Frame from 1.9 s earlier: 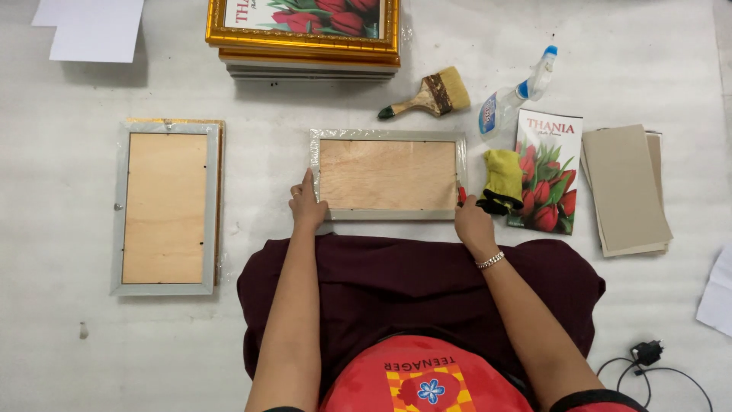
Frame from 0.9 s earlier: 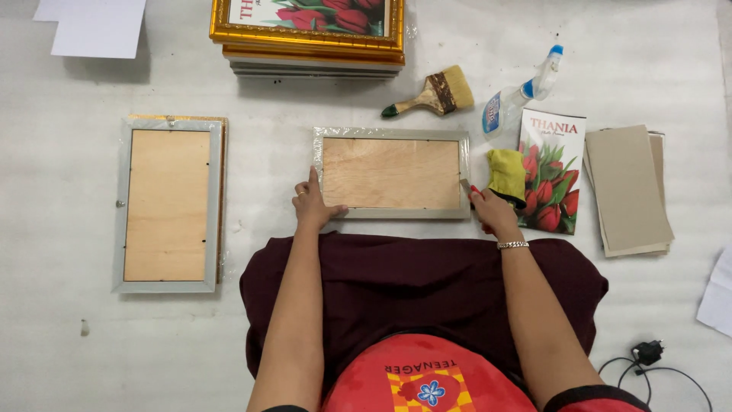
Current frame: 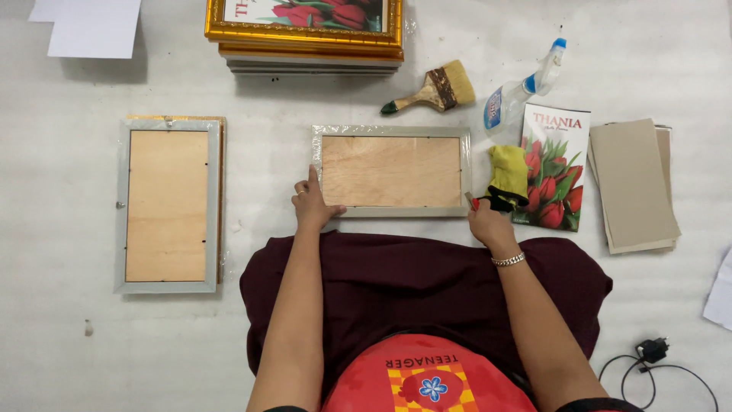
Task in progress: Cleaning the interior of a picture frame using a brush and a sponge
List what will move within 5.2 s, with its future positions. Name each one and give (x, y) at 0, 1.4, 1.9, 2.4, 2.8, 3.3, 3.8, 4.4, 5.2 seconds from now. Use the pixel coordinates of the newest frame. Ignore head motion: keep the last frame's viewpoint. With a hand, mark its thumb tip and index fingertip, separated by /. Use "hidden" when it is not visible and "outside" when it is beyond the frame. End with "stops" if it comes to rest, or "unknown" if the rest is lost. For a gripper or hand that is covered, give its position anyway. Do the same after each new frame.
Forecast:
red utility knife: (476, 206) (480, 222) (477, 210) (476, 209) (477, 205) (464, 216) (396, 210) (391, 225) (385, 225)
right hand: (473, 213)/(483, 209) (468, 219)/(468, 224) (472, 209)/(475, 217) (475, 202)/(477, 202) (467, 197)/(476, 203) (460, 196)/(453, 195) (395, 223)/(390, 204) (388, 232)/(384, 212) (378, 231)/(377, 209)

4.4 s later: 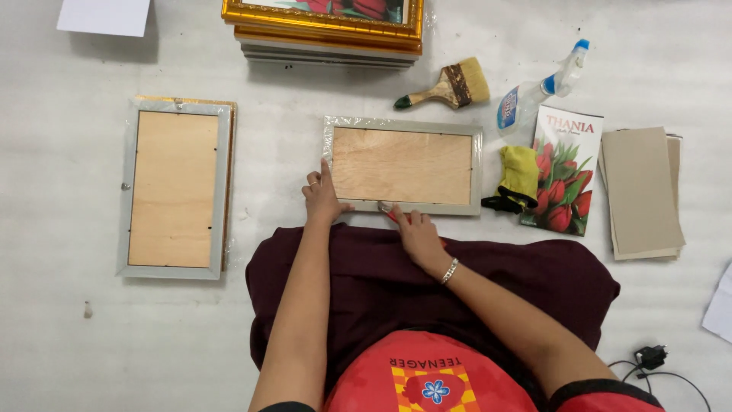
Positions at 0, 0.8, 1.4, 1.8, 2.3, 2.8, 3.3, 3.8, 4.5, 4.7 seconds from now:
red utility knife: (400, 220) (393, 222) (391, 210) (385, 200) (382, 216) (374, 219) (375, 218) (387, 201) (431, 218) (495, 167)
plywood backing board: (403, 166) (403, 166) (403, 166) (403, 166) (403, 166) (403, 166) (400, 161) (411, 138) (399, 141) (399, 141)
grey cardboard sheet: hidden hidden hidden hidden hidden hidden hidden (370, 188) (422, 200) (422, 200)
left hand: (354, 208)/(322, 161) (354, 209)/(321, 162) (354, 210)/(322, 164) (355, 210)/(322, 163) (354, 209)/(322, 163) (353, 203)/(320, 163) (356, 203)/(314, 168) (346, 202)/(317, 169) (334, 180)/(330, 171) (331, 183)/(314, 166)
right hand: (397, 227)/(394, 207) (387, 225)/(387, 203) (392, 214)/(388, 202) (390, 203)/(384, 195) (377, 218)/(377, 198) (372, 219)/(372, 197) (373, 218)/(379, 195) (384, 203)/(393, 177) (429, 225)/(433, 212) (480, 173)/(486, 170)

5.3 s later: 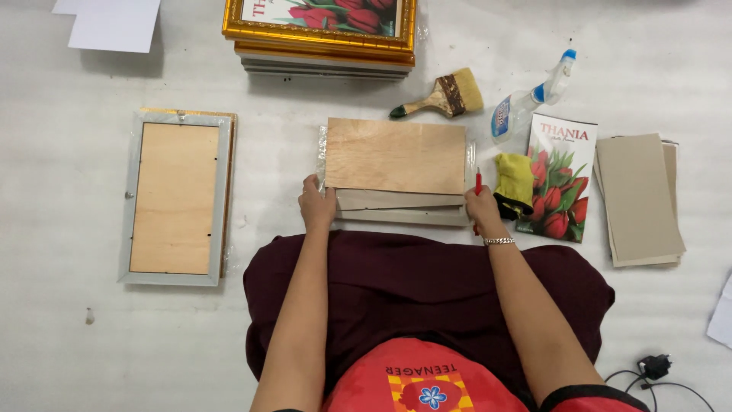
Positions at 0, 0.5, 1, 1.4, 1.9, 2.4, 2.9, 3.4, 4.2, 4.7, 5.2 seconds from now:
plywood backing board: (396, 156) (394, 157) (398, 153) (305, 119) (278, 155) stops
grey cardboard sheet: (398, 199) (398, 199) (398, 199) (398, 199) (398, 199) (398, 199) (398, 199) (403, 176) (495, 180) (659, 185) (651, 196)
clear plastic sheet: hidden hidden hidden (397, 169) (397, 169) (397, 169) (393, 169) (309, 169) (253, 169) (244, 169) (244, 169)
left hand: (331, 190)/(317, 177) (336, 187)/(322, 177) (333, 174)/(331, 172) (268, 199)/(264, 193) (285, 211)/(271, 211) (331, 193)/(303, 169) (400, 210)/(403, 188) (296, 164)/(287, 169) (328, 179)/(308, 159) (321, 187)/(309, 172) (320, 191)/(312, 177)
right hand: (466, 193)/(469, 192) (457, 190)/(465, 177) (468, 179)/(474, 169) (461, 176)/(457, 171) (452, 181)/(452, 177) (468, 187)/(468, 181) (457, 190)/(459, 181) (453, 180)/(462, 164) (546, 182)/(552, 171) (641, 246)/(655, 243) (616, 172)/(616, 167)

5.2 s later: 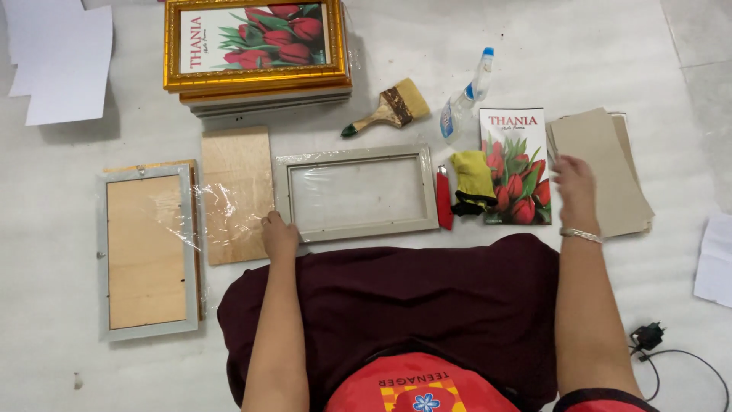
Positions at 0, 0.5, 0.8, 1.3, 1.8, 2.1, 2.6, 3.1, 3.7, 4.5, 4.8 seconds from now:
wide wooden paintbrush: (391, 108) (391, 108) (391, 108) (391, 108) (391, 108) (394, 113) (409, 122) (396, 207) (410, 156) (354, 204) (348, 152)
left hand: (287, 227)/(277, 215) (290, 234)/(280, 221) (292, 233)/(281, 221) (292, 231)/(279, 222) (297, 227)/(282, 222) (301, 225)/(284, 223) (304, 223)/(284, 223) (307, 225)/(286, 221) (310, 223)/(287, 221) (306, 214)/(289, 221) (299, 212)/(289, 222)
right hand: (560, 163)/(560, 158) (430, 194)/(437, 182) (443, 190)/(445, 180) (449, 182)/(452, 179) (405, 156)/(402, 151) (380, 132)/(367, 122) (417, 124)/(413, 110) (397, 215)/(391, 198) (403, 171)/(407, 159) (355, 211)/(356, 196) (355, 158)/(349, 154)

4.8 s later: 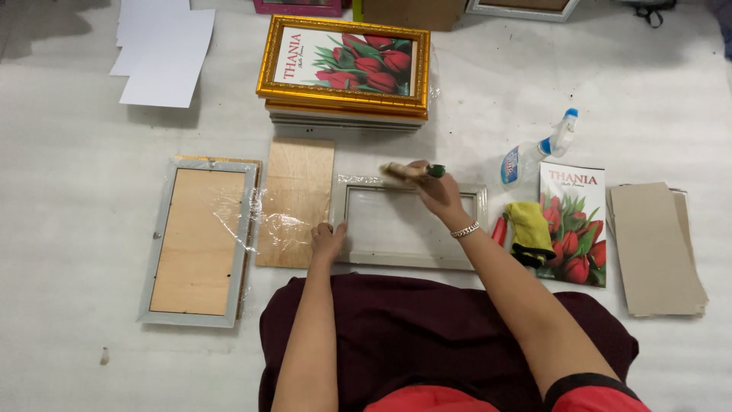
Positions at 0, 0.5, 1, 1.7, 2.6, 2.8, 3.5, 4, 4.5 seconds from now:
wide wooden paintbrush: (409, 173) (389, 171) (371, 171) (356, 169) (435, 202) (490, 200) (475, 198) (431, 233) (354, 228)
left hand: (346, 222)/(332, 230) (337, 216)/(330, 228) (334, 214)/(327, 225) (334, 216)/(329, 226) (334, 217)/(329, 229) (337, 217)/(329, 228) (338, 217)/(330, 228) (330, 214)/(326, 225) (326, 215)/(327, 223)
right hand: (413, 180)/(408, 175) (388, 175)/(387, 165) (378, 178)/(375, 169) (371, 171)/(359, 163) (456, 214)/(442, 200) (498, 201)/(494, 200) (474, 204)/(488, 200) (439, 237)/(441, 233) (352, 234)/(366, 231)

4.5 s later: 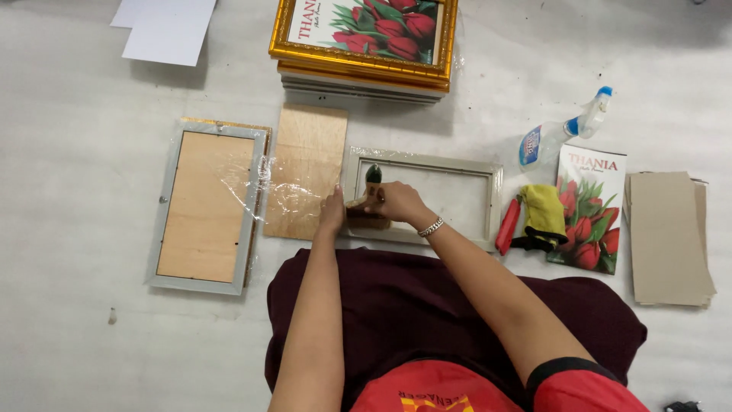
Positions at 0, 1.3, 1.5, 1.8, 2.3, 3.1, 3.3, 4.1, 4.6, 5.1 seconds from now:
wide wooden paintbrush: (369, 203) (475, 170) (493, 195) (484, 187) (443, 192) (411, 154) (388, 201) (385, 143) (492, 179) (400, 183)
right hand: (366, 209)/(380, 206) (491, 177)/(482, 172) (489, 204)/(507, 200) (481, 191)/(494, 191) (442, 195)/(453, 192) (410, 163)/(412, 158) (384, 209)/(399, 202) (373, 151)/(388, 155) (487, 176)/(496, 186) (391, 187)/(401, 169)

